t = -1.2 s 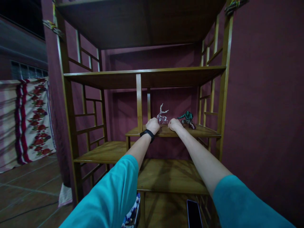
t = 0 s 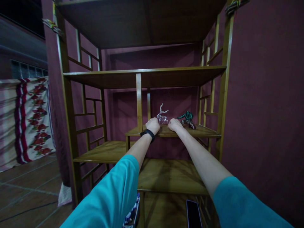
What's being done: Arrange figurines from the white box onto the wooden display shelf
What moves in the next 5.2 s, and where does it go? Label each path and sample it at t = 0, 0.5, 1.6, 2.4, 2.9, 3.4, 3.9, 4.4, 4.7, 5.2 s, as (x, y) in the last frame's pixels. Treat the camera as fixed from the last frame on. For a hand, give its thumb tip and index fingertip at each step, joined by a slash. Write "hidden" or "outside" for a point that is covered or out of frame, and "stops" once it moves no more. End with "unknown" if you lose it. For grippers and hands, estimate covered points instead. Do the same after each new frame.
left hand: (159, 126)/(157, 124) (161, 126)/(157, 124) (158, 126)/(157, 123) (161, 128)/(159, 126) (159, 128)/(158, 127) (159, 129)/(159, 127) (164, 138)/(167, 137) (142, 223)/(145, 224) outside (105, 209)/(107, 208)
right hand: (169, 126)/(169, 125) (168, 127)/(169, 125) (168, 127)/(169, 126) (169, 127)/(169, 126) (168, 127)/(169, 126) (168, 127)/(169, 126) (171, 127)/(167, 124) outside outside outside

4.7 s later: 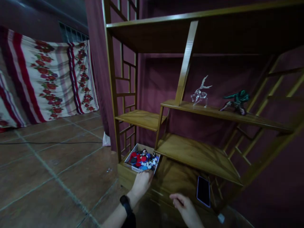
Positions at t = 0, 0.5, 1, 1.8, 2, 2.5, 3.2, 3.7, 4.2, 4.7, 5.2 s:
round light blue base: (144, 168) (144, 168) (144, 168) (144, 168) (144, 167) (143, 159) (132, 154) (133, 154) (136, 154) stops
small white and blue figurine: hidden hidden hidden hidden hidden (145, 166) (145, 166) (144, 164) (146, 155) (144, 153) (141, 149)
left hand: (152, 175)/(152, 177) (135, 156)/(137, 156) (136, 151)/(136, 151) (126, 151)/(126, 149) (126, 151)/(126, 149) (135, 152)/(135, 153) (131, 153)/(131, 152) (132, 154)/(133, 152) (135, 154)/(136, 152) (136, 154)/(138, 152) (135, 152)/(140, 152)
right hand: (174, 199)/(171, 198) (155, 190)/(153, 190) (149, 176)/(146, 176) (146, 167)/(145, 165) (145, 168)/(145, 166) (144, 159)/(145, 159) (147, 159)/(145, 159) (146, 167)/(145, 167) (147, 154)/(149, 154) (146, 154)/(146, 154) (143, 150)/(144, 149)

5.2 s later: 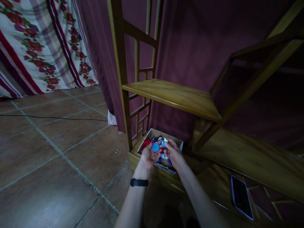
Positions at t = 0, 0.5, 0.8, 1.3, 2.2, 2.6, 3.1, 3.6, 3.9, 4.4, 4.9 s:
round light blue base: (155, 148) (159, 149) (159, 148) (159, 147) (158, 148) (158, 150) (156, 151) (159, 152) (165, 164) (186, 208) outside
small white and blue figurine: (164, 142) (161, 144) (163, 146) (163, 144) (160, 145) (160, 146) (156, 147) (159, 148) (165, 160) (190, 204) outside
left hand: (153, 143)/(160, 144) (159, 144)/(162, 145) (157, 144)/(160, 145) (158, 143)/(161, 144) (158, 146)/(159, 146) (157, 146)/(158, 148) (155, 146)/(157, 149) (157, 149)/(158, 150) (162, 161)/(162, 159) (179, 201)/(176, 189) outside
right hand: (166, 143)/(166, 141) (162, 142)/(163, 142) (164, 145)/(163, 143) (165, 146)/(164, 137) (164, 146)/(160, 138) (163, 148)/(159, 140) (161, 149)/(156, 141) (162, 151)/(158, 142) (167, 160)/(165, 154) (193, 206)/(186, 184) outside

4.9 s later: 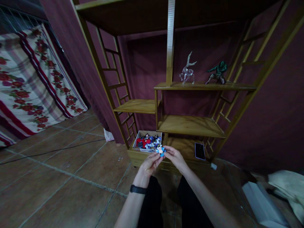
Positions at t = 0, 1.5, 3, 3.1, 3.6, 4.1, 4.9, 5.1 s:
round light blue base: (161, 155) (171, 160) (172, 168) (171, 168) (169, 165) stops
small white and blue figurine: (161, 150) (171, 155) (172, 164) (171, 164) (169, 162) stops
left hand: (160, 156)/(159, 152) (170, 157)/(172, 156) (173, 170)/(172, 165) (172, 171)/(171, 165) (171, 167)/(169, 164) (168, 165)/(166, 162) stops
right hand: (164, 153)/(163, 147) (175, 157)/(173, 153) (176, 166)/(173, 164) (174, 166)/(172, 164) (172, 164)/(171, 162) stops

